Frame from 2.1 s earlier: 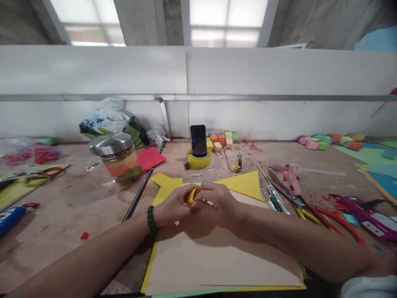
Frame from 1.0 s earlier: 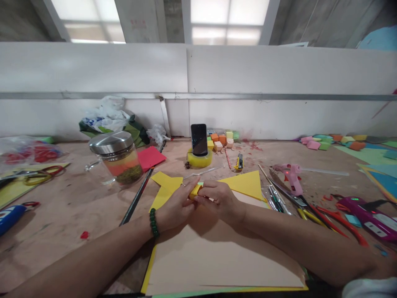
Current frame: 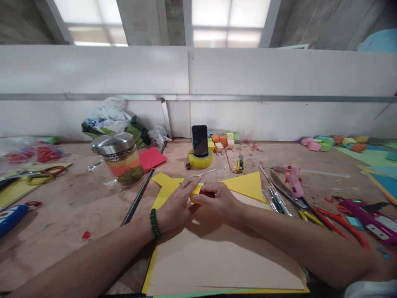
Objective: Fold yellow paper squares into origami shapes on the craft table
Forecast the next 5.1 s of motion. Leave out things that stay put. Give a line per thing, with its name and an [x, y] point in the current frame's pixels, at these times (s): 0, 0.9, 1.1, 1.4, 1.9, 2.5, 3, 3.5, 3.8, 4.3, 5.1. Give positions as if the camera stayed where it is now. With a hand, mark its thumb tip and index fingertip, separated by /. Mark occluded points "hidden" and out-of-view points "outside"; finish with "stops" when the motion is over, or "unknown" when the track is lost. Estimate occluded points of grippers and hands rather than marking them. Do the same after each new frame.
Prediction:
small yellow origami box: [195, 193] [211, 180] [226, 183] [227, 183] [191, 197] stops
creased yellow paper square: [247, 185] [247, 185] [247, 185] [247, 185] [249, 183] [251, 186] [243, 174] [328, 71] [259, 174] [222, 163] [218, 187]
left hand: [198, 201]/[205, 178] [183, 172]/[183, 179] [174, 204]/[177, 187] [160, 217]/[174, 204] [175, 221]/[188, 212] [193, 204]/[199, 201] [236, 219]/[242, 197] [234, 186]/[228, 171] [223, 170]/[230, 187] [216, 174]/[208, 161] [207, 186]/[206, 188]
right hand: [195, 196]/[200, 204] [210, 181]/[214, 185] [227, 186]/[230, 190] [233, 185]/[233, 189] [231, 197]/[220, 179] [252, 193]/[239, 183] [240, 173]/[236, 158] [309, 106]/[324, 77] [249, 161]/[243, 142] [231, 169]/[224, 157] [233, 189]/[227, 170]

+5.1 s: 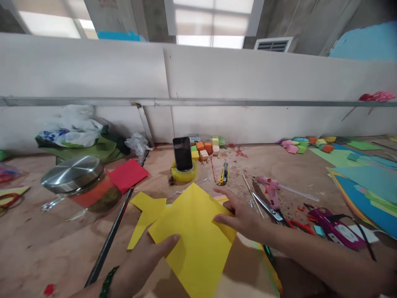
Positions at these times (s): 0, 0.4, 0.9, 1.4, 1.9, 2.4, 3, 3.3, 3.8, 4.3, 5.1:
creased yellow paper square: [195, 234] [194, 255] [205, 251] [204, 248] [202, 242] [200, 241] [198, 259] [198, 261] [199, 259] [199, 259] [208, 255]
left hand: [185, 230]/[187, 218] [188, 256]/[194, 239] outside/[201, 248] [187, 271]/[189, 285] [182, 247]/[178, 251] [187, 243]/[188, 229] [196, 231]/[183, 241] [195, 229]/[182, 242] [195, 232]/[183, 244] [194, 235]/[182, 246] [191, 258]/[203, 255]
right hand: [215, 216]/[210, 192] [226, 295]/[197, 259] [220, 264]/[211, 252] [226, 262]/[220, 268] [214, 236]/[214, 224] [205, 237]/[217, 233] [199, 235]/[211, 239] [201, 233]/[211, 242] [202, 230]/[213, 242] [202, 231]/[214, 242] [207, 231]/[212, 237]

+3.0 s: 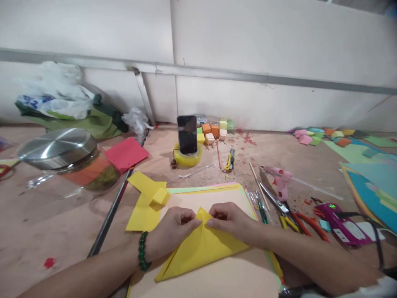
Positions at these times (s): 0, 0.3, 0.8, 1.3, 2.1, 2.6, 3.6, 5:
creased yellow paper square: [202, 247] [200, 248] [202, 246] [202, 246] [210, 240] [210, 238] [207, 234] [206, 237]
left hand: [200, 219]/[186, 228] [198, 217]/[184, 228] [199, 220]/[185, 230] [197, 222]/[185, 232] [193, 243]/[205, 240] [191, 263]/[204, 257] [185, 282]/[201, 265] [212, 294]/[212, 260]
right hand: [204, 223]/[214, 226] [204, 220]/[214, 229] [205, 218]/[216, 229] [206, 218]/[217, 229] [209, 217]/[214, 223] [213, 219]/[208, 211] [226, 286]/[227, 280] [228, 277]/[215, 267]

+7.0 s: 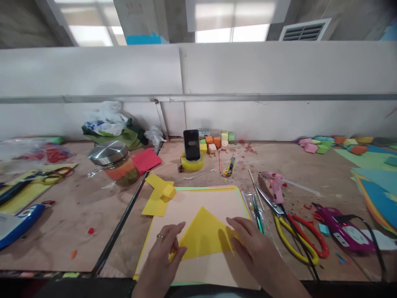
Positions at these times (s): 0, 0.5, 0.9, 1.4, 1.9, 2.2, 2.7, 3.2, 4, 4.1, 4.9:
creased yellow paper square: [204, 235] [208, 248] [205, 242] [213, 240] [209, 229] [206, 224] [207, 223] [205, 221] [205, 216] stops
left hand: [179, 242]/[185, 226] [185, 272]/[196, 263] [173, 258]/[181, 265] [176, 253]/[191, 260] [186, 230]/[182, 239] [189, 218]/[180, 220] [187, 218]/[182, 220] [191, 207]/[185, 213] [188, 203]/[189, 210] [188, 204]/[187, 210] [191, 206]/[187, 210]
right hand: [236, 235]/[225, 220] [230, 248]/[222, 257] [226, 258]/[220, 256] [242, 256]/[226, 248] [228, 232]/[234, 247] [228, 224]/[228, 222] [226, 223]/[228, 225] [222, 218]/[222, 215] [224, 204]/[228, 209] [224, 204]/[227, 210] [225, 203]/[229, 212]

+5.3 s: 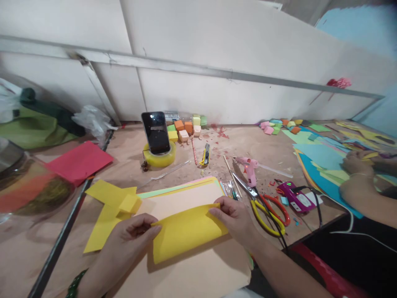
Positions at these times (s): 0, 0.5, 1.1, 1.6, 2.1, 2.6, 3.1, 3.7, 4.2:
creased yellow paper square: [188, 233] [184, 236] [185, 229] [187, 230] [189, 233] [188, 232] [187, 234] [187, 233] [187, 242]
left hand: [162, 225]/[159, 231] [155, 226]/[165, 221] [163, 269]/[179, 265] [161, 278]/[167, 281] [157, 280]/[174, 272] [173, 294]/[190, 262] outside/[162, 282] [149, 281]/[162, 274] [157, 269]/[173, 232]
right hand: [207, 207]/[212, 214] [204, 213]/[209, 220] [194, 250]/[187, 255] [195, 265]/[197, 265] [225, 249]/[222, 252] [206, 260]/[205, 265] [215, 258]/[206, 264] [226, 244]/[214, 252] [223, 248]/[215, 236]

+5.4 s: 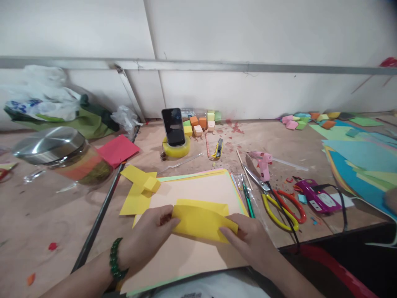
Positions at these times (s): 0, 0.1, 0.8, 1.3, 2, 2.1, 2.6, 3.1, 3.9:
left hand: [176, 218]/[169, 229] [177, 215]/[170, 221] [177, 214]/[173, 218] [180, 207]/[178, 214] [182, 206]/[179, 214] [182, 206]/[179, 214] [179, 207]/[175, 216] [178, 207]/[170, 219] [172, 210]/[180, 200]
right hand: [224, 224]/[224, 227] [224, 220]/[227, 226] [219, 216]/[221, 216] [222, 211]/[223, 202] [225, 204]/[225, 205] [225, 204]/[226, 208] [224, 205]/[226, 208] [223, 205]/[225, 208] [217, 209]/[220, 217]

